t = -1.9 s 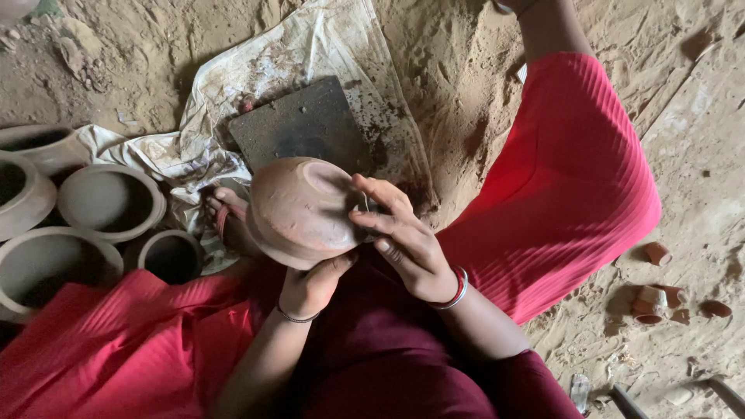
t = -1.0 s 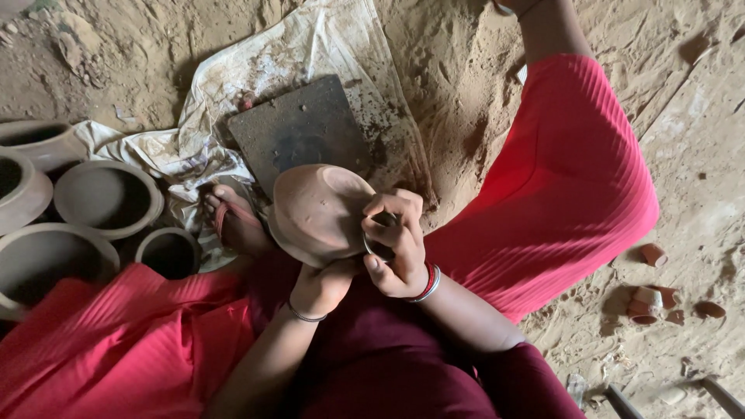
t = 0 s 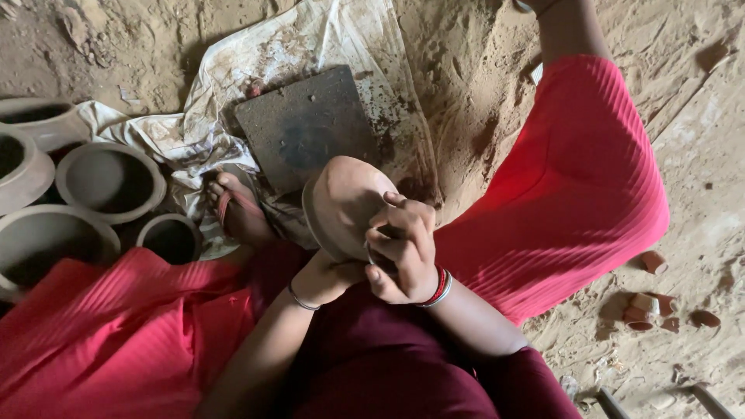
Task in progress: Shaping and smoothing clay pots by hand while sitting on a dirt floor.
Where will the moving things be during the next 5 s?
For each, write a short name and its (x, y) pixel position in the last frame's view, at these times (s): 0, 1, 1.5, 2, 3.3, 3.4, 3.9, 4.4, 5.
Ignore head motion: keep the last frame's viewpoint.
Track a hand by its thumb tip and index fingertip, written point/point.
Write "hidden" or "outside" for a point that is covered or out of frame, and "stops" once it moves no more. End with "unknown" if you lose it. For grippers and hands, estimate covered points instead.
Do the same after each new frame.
smooth unfired clay pot: (347, 207) (353, 203) (339, 216) (335, 214) (349, 217) (348, 222) (345, 221) (359, 209) (341, 223)
metal ring scraper: (378, 249) (400, 169) (389, 224) (375, 232) (408, 184) (413, 209) (403, 233) (407, 227) (413, 219)
left hand: (366, 270)/(380, 248) (349, 211)/(346, 230) (322, 214)/(315, 252) (320, 221)/(313, 247) (322, 222)/(310, 248) (314, 221)/(308, 249) (309, 213)/(299, 252) (376, 229)/(375, 208) (301, 222)/(299, 255)
right hand: (367, 266)/(373, 233) (398, 184)/(392, 144) (381, 249)/(366, 223) (366, 255)/(355, 222) (441, 210)/(396, 162) (417, 232)/(397, 187) (391, 248)/(379, 220) (395, 163)/(361, 157) (412, 240)/(390, 202)

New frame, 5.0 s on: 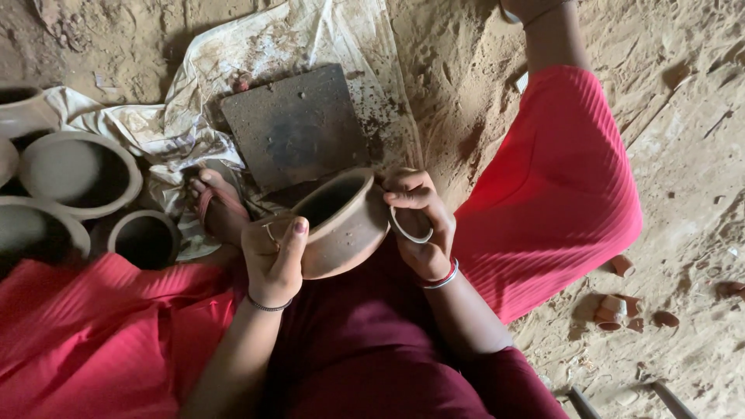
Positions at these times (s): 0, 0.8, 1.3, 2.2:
smooth unfired clay pot: (339, 222) (334, 218) (330, 206) (275, 216)
metal ring scraper: (411, 221) (387, 235) (361, 240) (351, 182)
left hand: (300, 220)/(294, 253) (310, 209)/(313, 241) (328, 226)/(324, 238) (265, 218)/(257, 227)
right hand: (410, 242)/(389, 203) (378, 256)/(366, 216) (351, 262)/(338, 218) (369, 178)/(351, 154)

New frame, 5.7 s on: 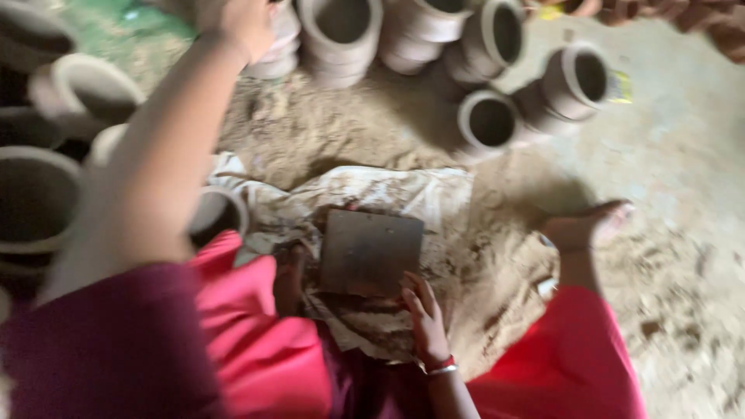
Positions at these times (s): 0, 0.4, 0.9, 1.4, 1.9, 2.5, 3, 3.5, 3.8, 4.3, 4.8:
unfired clay pot with rough base: hidden (365, 198) (357, 232) (355, 221) (360, 222) (368, 227) (368, 231) (369, 237) (368, 245) (388, 245) (380, 258)
right hand: (408, 290)/(405, 273) (406, 276)/(399, 262) (411, 280)/(405, 264) (407, 285)/(405, 269) (410, 285)/(407, 269) (419, 285)/(417, 270) (418, 273)/(416, 261) (407, 251)/(415, 238) (403, 227)/(405, 212) (344, 228)/(337, 220) (409, 248)/(412, 237)

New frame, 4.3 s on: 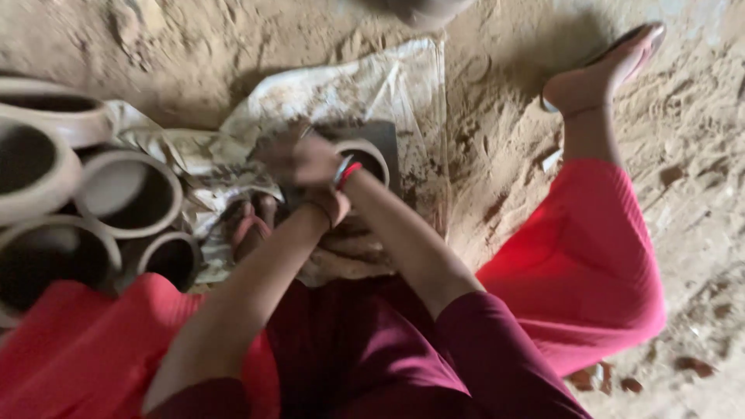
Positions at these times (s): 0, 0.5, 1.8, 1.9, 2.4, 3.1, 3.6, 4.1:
unfired clay pot with rough base: (355, 172) (345, 193) (343, 198) (340, 211) (356, 182) (356, 177) (362, 178) (355, 170)
left hand: (344, 193)/(344, 174) (377, 214)/(373, 190) (381, 234)/(385, 217) (376, 235)/(381, 220) (353, 217)/(360, 205) (365, 218)/(377, 203) (366, 211)/(372, 197) (367, 209)/(365, 199)
right hand: (289, 174)/(279, 164) (373, 180)/(375, 163) (325, 185)/(321, 164) (304, 216)/(304, 195) (375, 170)/(375, 150) (384, 144)/(380, 129) (286, 193)/(283, 170) (373, 151)/(365, 134)

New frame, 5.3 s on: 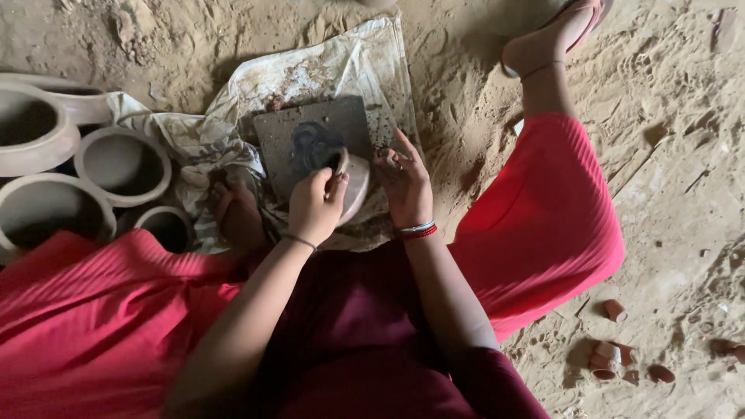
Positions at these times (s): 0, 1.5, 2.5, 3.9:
metal ring scraper: hidden (348, 138) (297, 160) (394, 151)
unfired clay pot with rough base: (346, 186) (338, 161) (351, 160) (361, 205)
left hand: (348, 178)/(338, 187) (346, 190)/(348, 184) (323, 150)/(308, 136) (340, 194)/(332, 220)
right hand: (401, 159)/(397, 130) (350, 153)/(347, 117) (309, 167)/(293, 135) (402, 166)/(382, 129)

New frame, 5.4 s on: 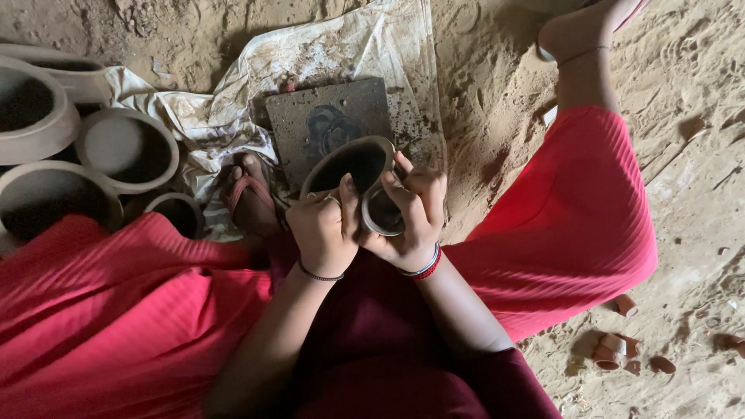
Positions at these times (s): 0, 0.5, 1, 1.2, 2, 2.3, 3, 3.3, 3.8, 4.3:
metal ring scraper: (384, 209) (381, 213) (395, 230) (389, 238) (433, 214) (406, 223) (422, 229) (401, 223) (460, 202) (473, 206)
unfired clay pot with rough base: (348, 183) (344, 175) (372, 190) (354, 192) (391, 201) (385, 193) (370, 184) (378, 188) (380, 207) (378, 234)
left hand: (350, 177)/(353, 203) (338, 168)/(337, 206) (323, 170)/(329, 214) (297, 167)/(322, 189) (382, 192)/(375, 222) (378, 194)/(382, 213) (327, 178)/(329, 210) (329, 177)/(339, 203) (314, 192)/(333, 193) (329, 281)/(359, 203)
right hand: (361, 214)/(385, 175) (358, 224)/(386, 181) (369, 234)/(398, 195) (364, 247)/(394, 202) (411, 232)/(439, 182) (380, 244)/(405, 191) (399, 245)/(420, 197) (375, 235)/(401, 194) (479, 221)/(463, 170) (478, 230)/(475, 178)

